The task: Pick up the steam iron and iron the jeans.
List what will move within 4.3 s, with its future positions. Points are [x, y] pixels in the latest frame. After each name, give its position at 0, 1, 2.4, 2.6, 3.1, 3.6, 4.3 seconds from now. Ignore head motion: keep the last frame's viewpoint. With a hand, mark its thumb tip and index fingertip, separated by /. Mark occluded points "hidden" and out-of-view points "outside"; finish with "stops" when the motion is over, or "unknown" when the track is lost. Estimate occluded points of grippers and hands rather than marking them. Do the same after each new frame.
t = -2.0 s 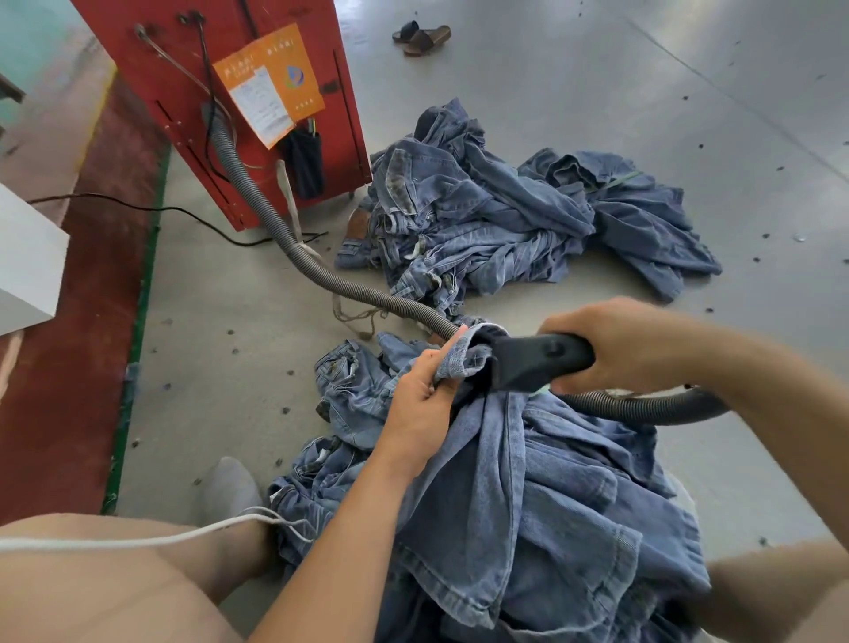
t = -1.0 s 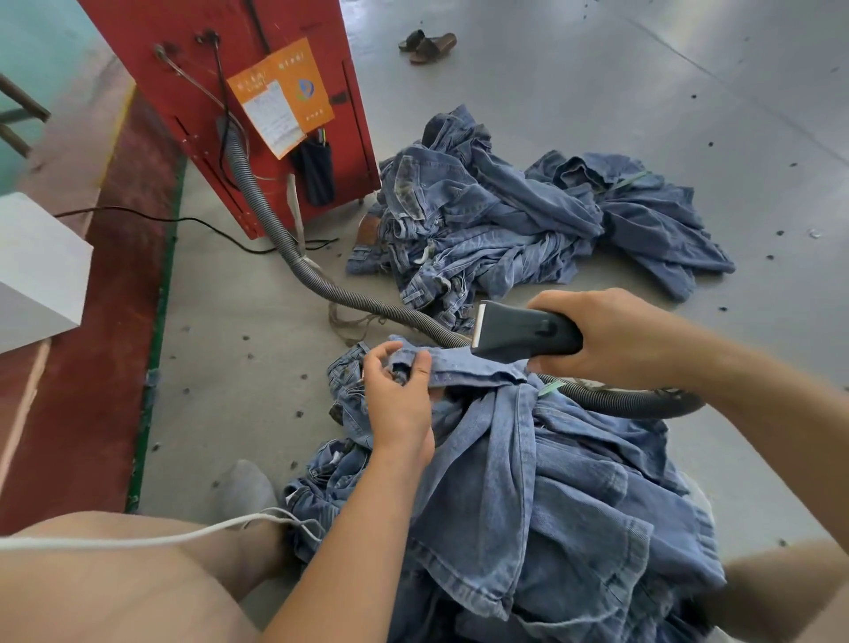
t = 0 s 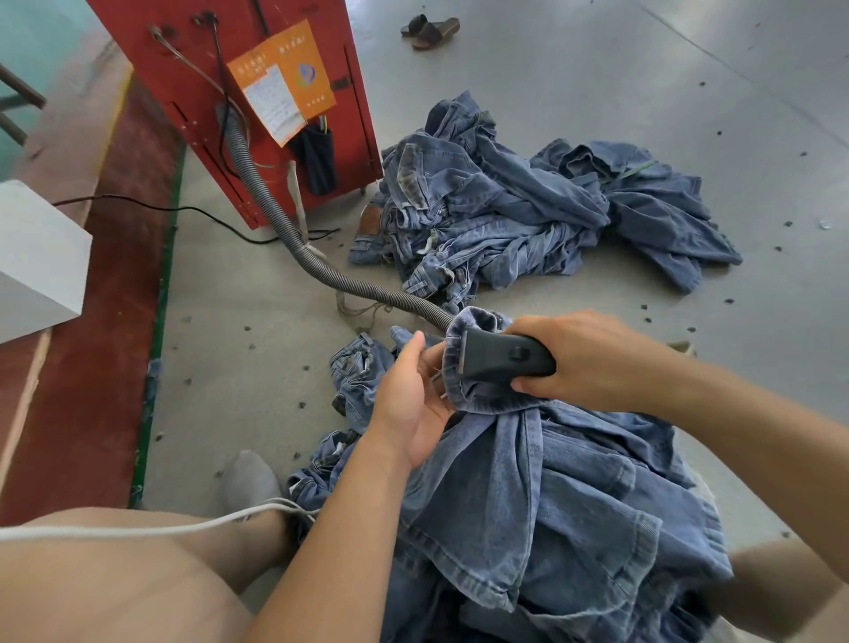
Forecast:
black handheld trimmer with hose: [507, 357] [510, 360] [481, 321] [508, 341] [496, 339] [455, 366] [452, 343]
left hand: [420, 337]/[474, 347] [410, 345]/[468, 340] [418, 397]/[439, 368] [414, 398]/[433, 368] [405, 367]/[442, 378] [403, 372]/[435, 378] [434, 381]/[462, 393]
right hand: [509, 381]/[509, 355] [519, 379]/[526, 359] [497, 347]/[484, 324] [529, 357]/[513, 340] [514, 358]/[494, 338] [474, 378]/[448, 363] [469, 366]/[447, 341]

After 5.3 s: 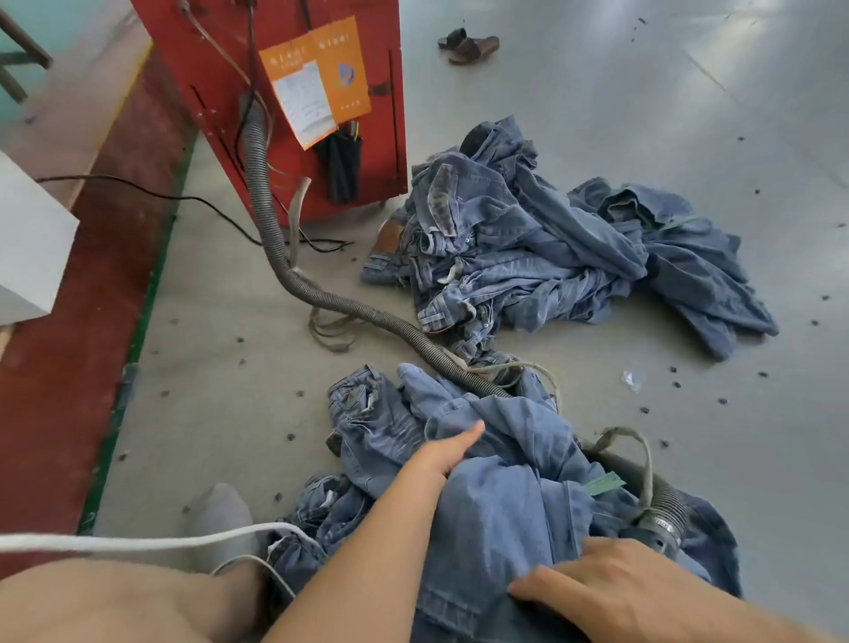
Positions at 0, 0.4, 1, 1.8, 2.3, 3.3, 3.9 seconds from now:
black handheld trimmer with hose: [594, 421] [629, 418] [586, 397] [735, 384] [681, 472] [632, 381] [677, 409]
bundle of blue jeans: [511, 517] [538, 526] [527, 514] [576, 601] [576, 627] [588, 630] [574, 623]
left hand: [485, 421]/[466, 451] [489, 444]/[469, 432] [526, 414]/[521, 436] [570, 486]/[537, 416] [542, 525]/[542, 457] [609, 486]/[592, 502] [491, 428]/[521, 429]

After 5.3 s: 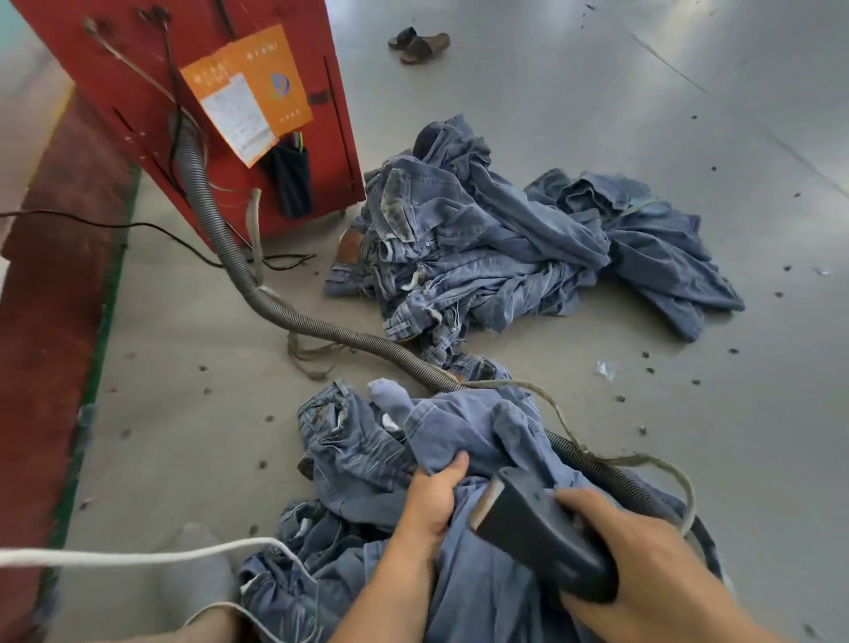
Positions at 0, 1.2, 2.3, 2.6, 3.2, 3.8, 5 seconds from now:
black handheld trimmer with hose: [544, 534] [622, 394] [609, 400] [572, 377] [566, 419] [587, 421] [512, 562]
bundle of blue jeans: [484, 524] [517, 613] [521, 622] [527, 633] [528, 636] outside outside
left hand: [466, 458]/[471, 455] [478, 527]/[476, 489] [416, 443]/[468, 427] [475, 478]/[486, 446] [481, 463]/[486, 448] [511, 474]/[518, 484] [478, 458]/[493, 464]
right hand: [549, 604]/[528, 522] [604, 451]/[613, 413] [604, 440]/[623, 413] [566, 418]/[590, 391] [567, 481]/[576, 427] [592, 475]/[593, 421] [534, 602]/[504, 540]

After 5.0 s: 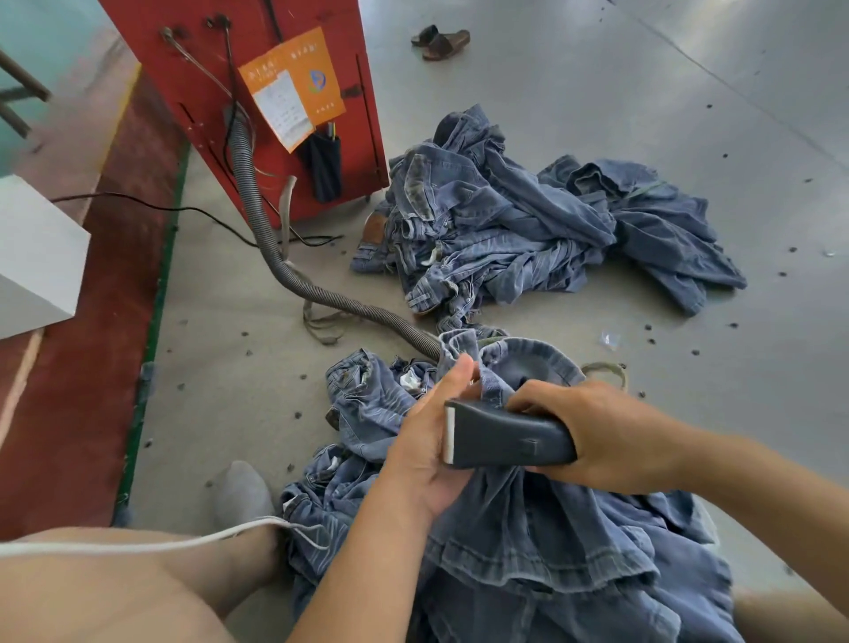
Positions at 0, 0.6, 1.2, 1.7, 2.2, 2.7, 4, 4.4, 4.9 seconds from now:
black handheld trimmer with hose: [507, 437] [548, 364] [518, 386] [541, 356] [526, 365] [523, 339] [526, 320] [495, 419] [502, 429]
bundle of blue jeans: [524, 517] [519, 510] [516, 501] [509, 478] [526, 508] [526, 506] [515, 501] [519, 504] [520, 508]
left hand: [481, 360]/[495, 375] [492, 409]/[523, 388] [482, 393]/[444, 379] [472, 391]/[479, 380] [503, 421]/[495, 386] [511, 436]/[509, 389] [419, 365]/[454, 370] [435, 367]/[495, 378] [440, 371]/[494, 382]
right hand: [522, 466]/[501, 421] [565, 401]/[578, 372] [527, 423]/[528, 388] [539, 406]/[543, 347] [522, 385]/[548, 375] [523, 359]/[549, 356] [536, 364]/[544, 329] [525, 442]/[518, 415] [538, 450]/[512, 424]

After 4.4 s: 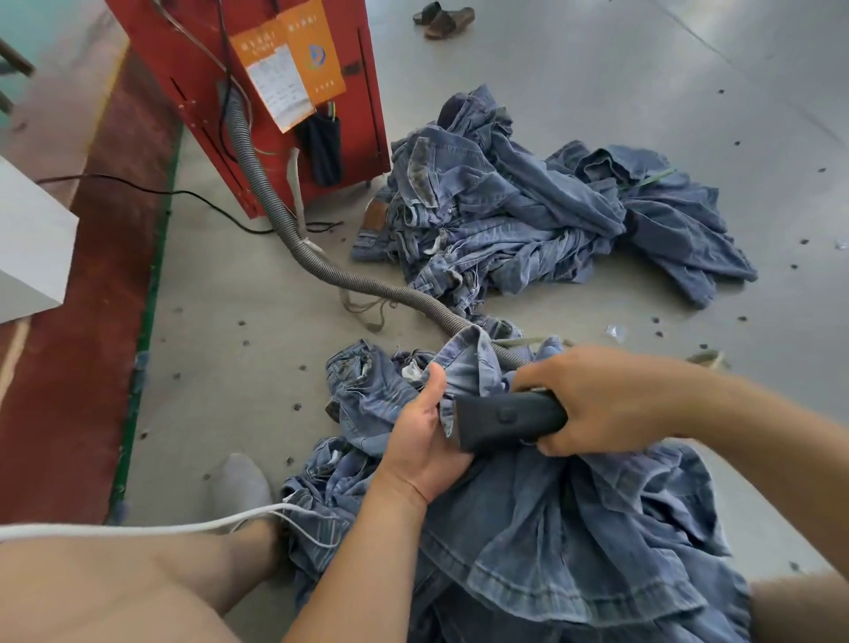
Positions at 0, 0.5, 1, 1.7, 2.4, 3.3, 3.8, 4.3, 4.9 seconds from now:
black handheld trimmer with hose: [508, 419] [516, 431] [522, 355] [530, 358] [550, 309] [564, 308] [542, 307] [567, 351] [603, 279]
left hand: [443, 362]/[505, 374] [448, 366]/[504, 378] [442, 365]/[495, 363] [494, 424]/[468, 386] [466, 354]/[464, 380] [466, 366]/[512, 377] [423, 366]/[461, 369] [477, 364]/[483, 420] [500, 419]/[484, 432]
right hand: [540, 444]/[533, 415] [555, 454]/[528, 426] [551, 394]/[536, 368] [563, 400]/[563, 368] [536, 355]/[578, 334] [566, 348]/[579, 311] [547, 345]/[562, 314] [581, 392]/[586, 372] [614, 315]/[617, 289]

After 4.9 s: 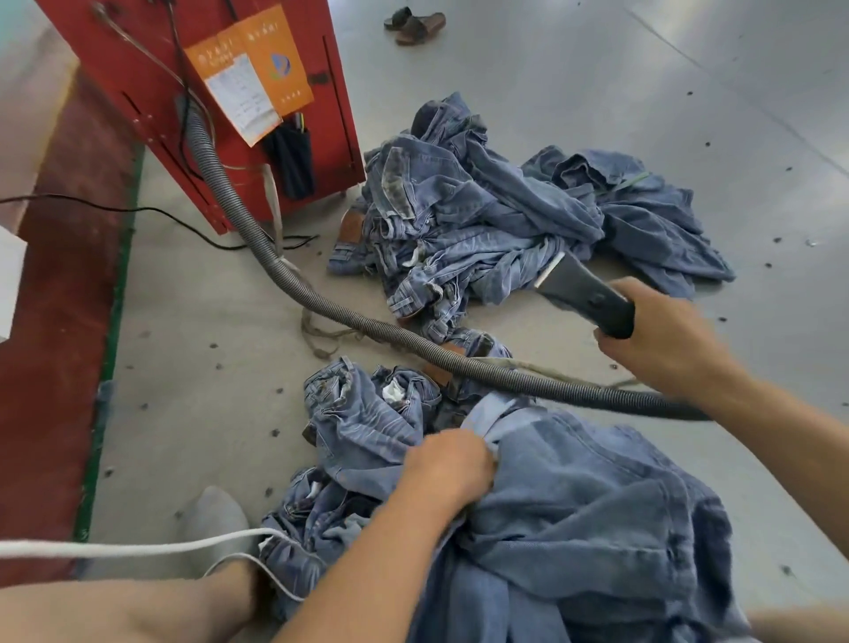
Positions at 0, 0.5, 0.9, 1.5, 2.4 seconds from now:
black handheld trimmer with hose: [585, 296] [591, 307] [589, 310] [605, 416] [608, 392]
bundle of blue jeans: [531, 524] [529, 520] [532, 529] [542, 589] [526, 554]
left hand: [486, 445]/[470, 457] [510, 427]/[515, 490] [497, 450]/[539, 474] [507, 483]/[515, 431] [423, 404]/[446, 393]
right hand: [598, 333]/[600, 305] [597, 346]/[604, 323] [595, 351]/[606, 328] [642, 447]/[607, 409] [636, 421]/[608, 392]

